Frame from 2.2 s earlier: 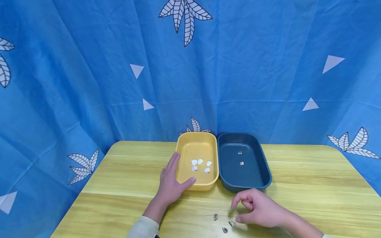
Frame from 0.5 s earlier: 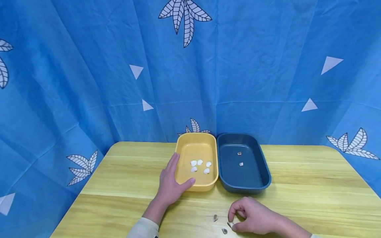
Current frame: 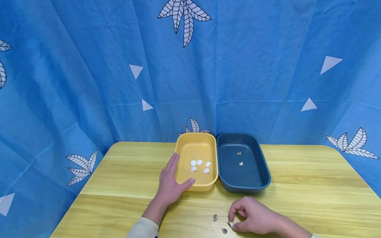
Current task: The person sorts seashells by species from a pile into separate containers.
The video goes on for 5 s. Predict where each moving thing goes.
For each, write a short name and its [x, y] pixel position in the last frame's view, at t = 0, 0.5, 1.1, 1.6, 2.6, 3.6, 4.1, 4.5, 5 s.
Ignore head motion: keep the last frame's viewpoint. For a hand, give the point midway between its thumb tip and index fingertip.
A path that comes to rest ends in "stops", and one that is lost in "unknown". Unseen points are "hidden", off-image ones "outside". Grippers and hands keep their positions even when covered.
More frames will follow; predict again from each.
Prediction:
small brown and white seashell: [230, 224] [234, 221] [238, 215] [239, 201] [221, 207] [221, 207] [220, 207] [219, 206] [218, 204]
right hand: [233, 224] [236, 221] [239, 215] [242, 202] [235, 200] [223, 209] stops

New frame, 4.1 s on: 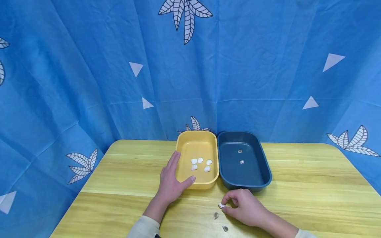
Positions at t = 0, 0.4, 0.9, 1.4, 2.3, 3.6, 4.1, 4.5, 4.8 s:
small brown and white seashell: [221, 206] [220, 205] [219, 202] [219, 202] [221, 207] [221, 209] [222, 208] [226, 195] [230, 178]
right hand: [222, 206] [222, 206] [223, 204] [218, 204] [221, 207] [221, 209] [223, 207] [226, 194] [232, 178]

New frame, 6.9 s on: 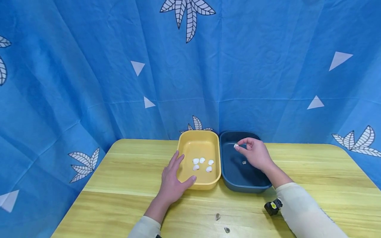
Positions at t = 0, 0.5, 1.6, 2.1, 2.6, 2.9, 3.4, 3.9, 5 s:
small brown and white seashell: [236, 146] [232, 160] stops
small brown and white seashell: [227, 230] [227, 230] [227, 230] [227, 230] [227, 230] [227, 230] [226, 228] [226, 229] [235, 186]
right hand: [236, 146] [237, 147] [226, 173] [221, 196] [224, 221] [225, 227] [226, 228] [227, 228] [237, 187]

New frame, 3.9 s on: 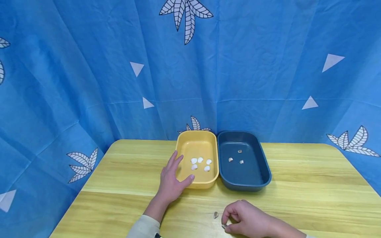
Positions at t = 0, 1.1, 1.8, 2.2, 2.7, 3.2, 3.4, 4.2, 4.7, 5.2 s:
small brown and white seashell: [224, 227] [233, 184] [234, 164] [231, 164] [230, 170] stops
right hand: [225, 226] [234, 185] [235, 165] [232, 164] [232, 164] [232, 163] [231, 165] [220, 194] [216, 211] [216, 216]

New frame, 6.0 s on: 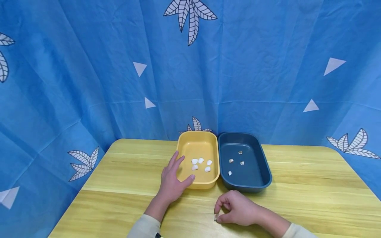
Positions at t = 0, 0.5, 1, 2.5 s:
small brown and white seashell: [215, 217] [223, 201] [232, 175] [235, 165]
right hand: [217, 216] [225, 200] [233, 176] [238, 158]

